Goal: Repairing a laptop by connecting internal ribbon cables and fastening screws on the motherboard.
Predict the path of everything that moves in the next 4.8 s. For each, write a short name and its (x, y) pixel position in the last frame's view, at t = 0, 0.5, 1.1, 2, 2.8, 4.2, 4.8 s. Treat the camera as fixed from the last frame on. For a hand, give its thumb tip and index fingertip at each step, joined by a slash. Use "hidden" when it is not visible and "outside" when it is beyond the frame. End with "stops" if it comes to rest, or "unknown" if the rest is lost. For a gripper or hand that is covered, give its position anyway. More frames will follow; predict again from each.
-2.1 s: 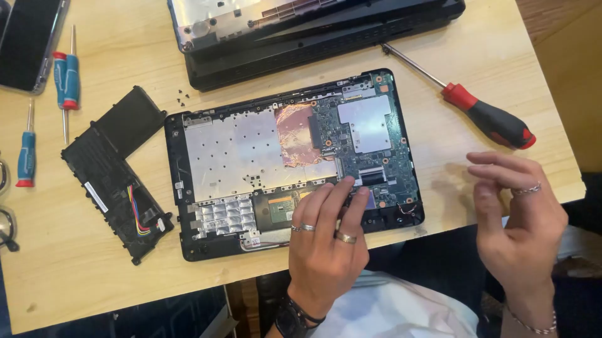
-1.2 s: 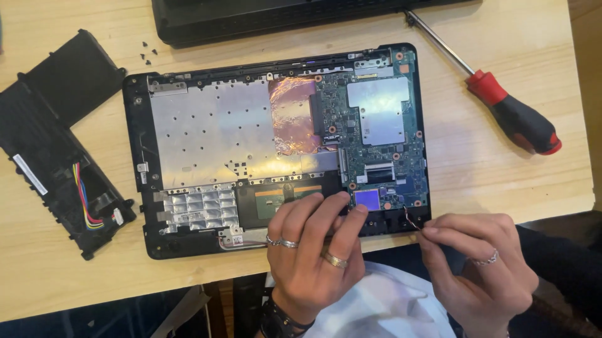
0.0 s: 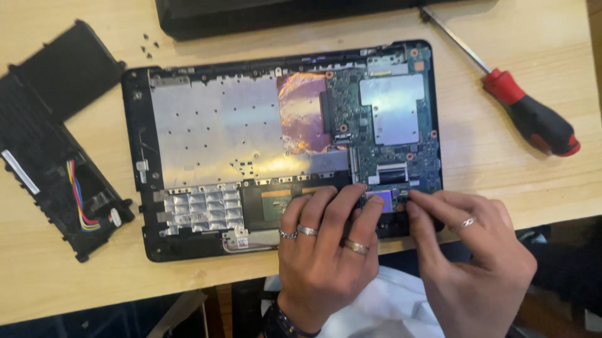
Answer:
thin wire cable with small connector: (406, 199) (415, 189) (417, 187) (409, 214) (411, 207) (408, 189) (408, 189)
left hand: (360, 210)/(380, 200) (367, 203)/(378, 195) (366, 212)/(381, 188) (396, 220)/(402, 213) (383, 219)/(404, 203) (392, 208)/(402, 193) (384, 219)/(401, 197)
right hand: (414, 197)/(413, 193) (426, 195)/(424, 187) (424, 196)/(423, 183) (403, 219)/(416, 216) (418, 209)/(416, 203) (407, 194)/(411, 207) (409, 186)/(413, 200)

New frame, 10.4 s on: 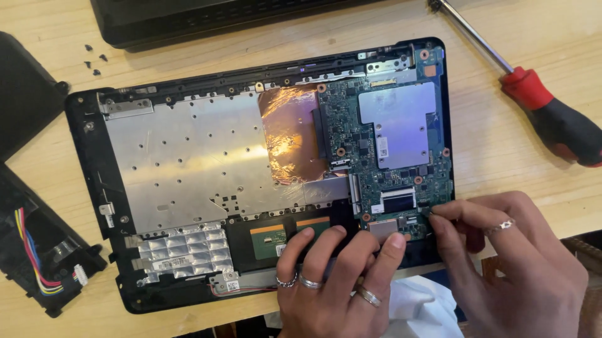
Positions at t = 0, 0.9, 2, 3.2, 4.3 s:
thin wire cable with small connector: (427, 210) (419, 214) (426, 211) (414, 212) (417, 216)
left hand: (394, 251)/(401, 236) (376, 270)/(400, 241) (424, 207)/(418, 216) (396, 223)/(409, 211) (413, 240)/(411, 214)
right hand: (444, 211)/(439, 211) (452, 226)/(429, 203) (427, 211)/(436, 209) (432, 212)/(417, 205) (435, 239)/(418, 209)

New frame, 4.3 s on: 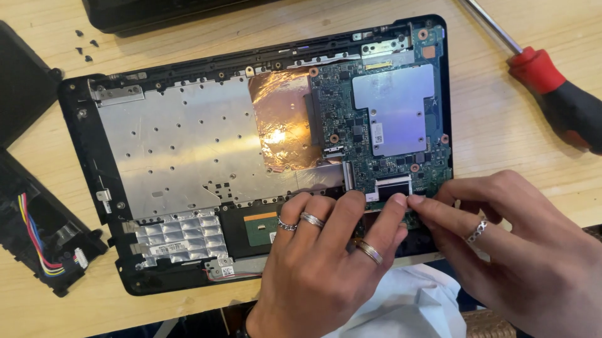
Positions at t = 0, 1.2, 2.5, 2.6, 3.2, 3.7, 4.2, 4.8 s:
left hand: (404, 227)/(403, 200) (407, 223)/(407, 196) (412, 230)/(413, 203) (413, 233)/(409, 203) (409, 240)/(408, 207) (411, 255)/(407, 210) (410, 243)/(404, 205) (405, 236)/(405, 205)
right hand: (430, 227)/(411, 196) (436, 205)/(422, 195) (416, 200)/(443, 207) (418, 195)/(445, 206) (427, 203)/(437, 205) (425, 204)/(435, 196) (423, 215)/(427, 221) (426, 207)/(423, 213)

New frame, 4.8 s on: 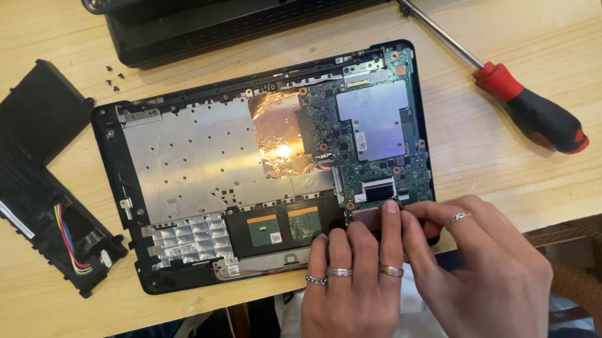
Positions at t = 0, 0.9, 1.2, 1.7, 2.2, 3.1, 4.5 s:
left hand: (391, 230)/(389, 201) (387, 234)/(390, 201) (388, 235)/(391, 201) (369, 238)/(390, 203) (355, 237)/(387, 197) (359, 232)/(386, 198) (368, 247)/(383, 210)
right hand: (410, 204)/(407, 210) (414, 202)/(418, 199) (409, 204)/(409, 206) (410, 199)/(412, 199) (412, 196)/(411, 202) (411, 191)/(416, 204) (453, 216)/(397, 191)

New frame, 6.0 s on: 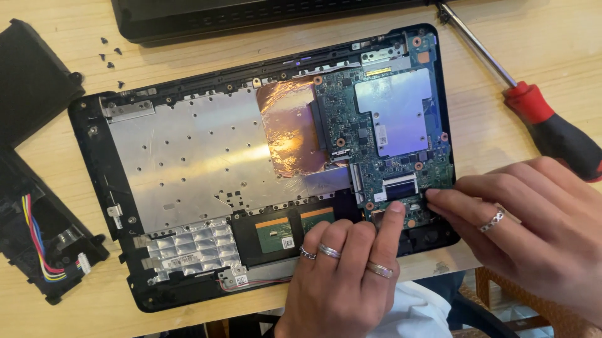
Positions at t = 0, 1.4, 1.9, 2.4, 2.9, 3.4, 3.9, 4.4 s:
thin wire cable with small connector: (424, 197) (419, 213) (413, 213) (411, 210) (411, 213) (412, 213) (413, 206) (439, 219)
left hand: (386, 239)/(398, 206) (386, 237)/(395, 208) (386, 237)/(393, 206) (388, 236)/(393, 203) (389, 240)/(396, 205) (389, 238)/(395, 205) (389, 242)/(396, 202) (401, 201)/(396, 222)
right hand: (442, 219)/(434, 189) (417, 226)/(435, 228) (413, 218)/(423, 236) (410, 222)/(420, 219) (419, 225)/(420, 212) (424, 222)/(418, 209) (428, 208)/(424, 204) (461, 217)/(453, 221)

